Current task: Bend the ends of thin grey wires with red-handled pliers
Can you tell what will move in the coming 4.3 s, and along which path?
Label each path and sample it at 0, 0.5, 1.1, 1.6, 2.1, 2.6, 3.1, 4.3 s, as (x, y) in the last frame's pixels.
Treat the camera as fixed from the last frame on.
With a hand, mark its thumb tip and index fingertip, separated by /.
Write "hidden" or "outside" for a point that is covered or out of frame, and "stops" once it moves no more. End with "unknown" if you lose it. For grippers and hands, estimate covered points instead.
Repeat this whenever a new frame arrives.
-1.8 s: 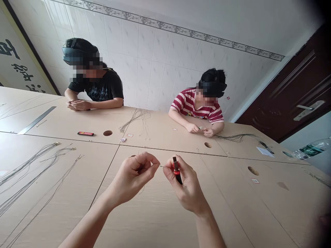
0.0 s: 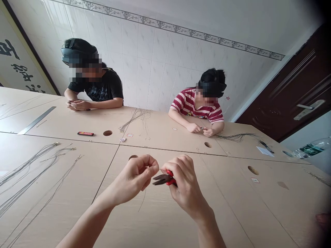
red-handled pliers: (167, 179) (174, 173) (177, 173) (177, 171) (172, 174) (168, 176) (175, 175) (174, 174)
thin grey wire: (145, 193) (157, 166) (160, 168) (162, 167) (160, 169) (147, 184) (160, 168) (160, 170)
left hand: (158, 165)/(152, 176) (154, 160)/(153, 168) (155, 169)/(156, 174) (155, 170)/(158, 174) (155, 167)/(152, 177) stops
right hand: (174, 173)/(165, 177) (168, 170)/(167, 173) (166, 169)/(169, 176) (166, 169)/(169, 176) (166, 171)/(166, 176) stops

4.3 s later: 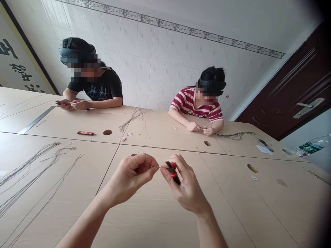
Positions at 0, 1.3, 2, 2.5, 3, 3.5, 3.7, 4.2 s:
red-handled pliers: (173, 172) (170, 178) (175, 173) (174, 173) (173, 173) (172, 163) (164, 174) (163, 173)
thin grey wire: (160, 168) (139, 190) (158, 165) (159, 167) (159, 167) (152, 157) (152, 154) (155, 158)
left hand: (154, 167)/(153, 174) (154, 169)/(151, 178) (153, 165)/(155, 168) (154, 165)/(153, 174) (156, 163)/(151, 173) (148, 155)/(146, 164) (148, 155)/(145, 163) (151, 160)/(149, 166)
right hand: (166, 170)/(167, 175) (168, 173)/(164, 178) (167, 170)/(165, 175) (167, 170)/(165, 174) (166, 170)/(164, 174) (172, 156)/(167, 156) (158, 187)/(156, 172) (162, 186)/(158, 177)

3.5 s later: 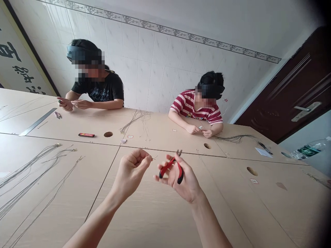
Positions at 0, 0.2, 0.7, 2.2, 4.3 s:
red-handled pliers: (173, 165) (165, 176) (164, 175) (166, 170) (159, 163)
thin grey wire: (154, 158) (154, 156) (156, 160) (159, 168) (132, 206)
left hand: (150, 157)/(148, 165) (150, 157)/(147, 165) (152, 162)/(150, 168) (157, 170)/(149, 181) unknown
right hand: (173, 158)/(168, 158) (159, 189)/(157, 174) (164, 188)/(159, 179) (164, 180)/(161, 176) (158, 172)/(158, 172)

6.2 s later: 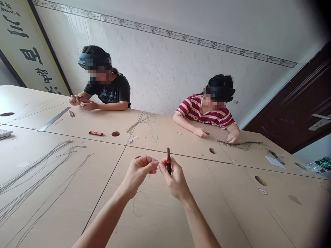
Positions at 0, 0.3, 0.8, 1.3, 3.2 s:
thin grey wire: (140, 200) (139, 200) (139, 201) (140, 200) outside
left hand: (159, 162)/(158, 168) (160, 164)/(160, 164) (159, 163)/(157, 170) (159, 160)/(161, 168) (260, 226)/(251, 229)

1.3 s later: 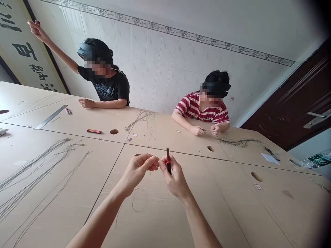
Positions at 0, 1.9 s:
thin grey wire: (139, 196) outside
left hand: (157, 157)/(159, 164) (255, 219)/(246, 221)

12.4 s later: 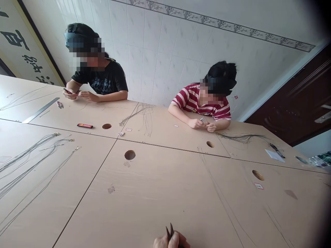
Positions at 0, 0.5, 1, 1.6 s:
red-handled pliers: hidden (176, 243) (169, 243) (172, 223)

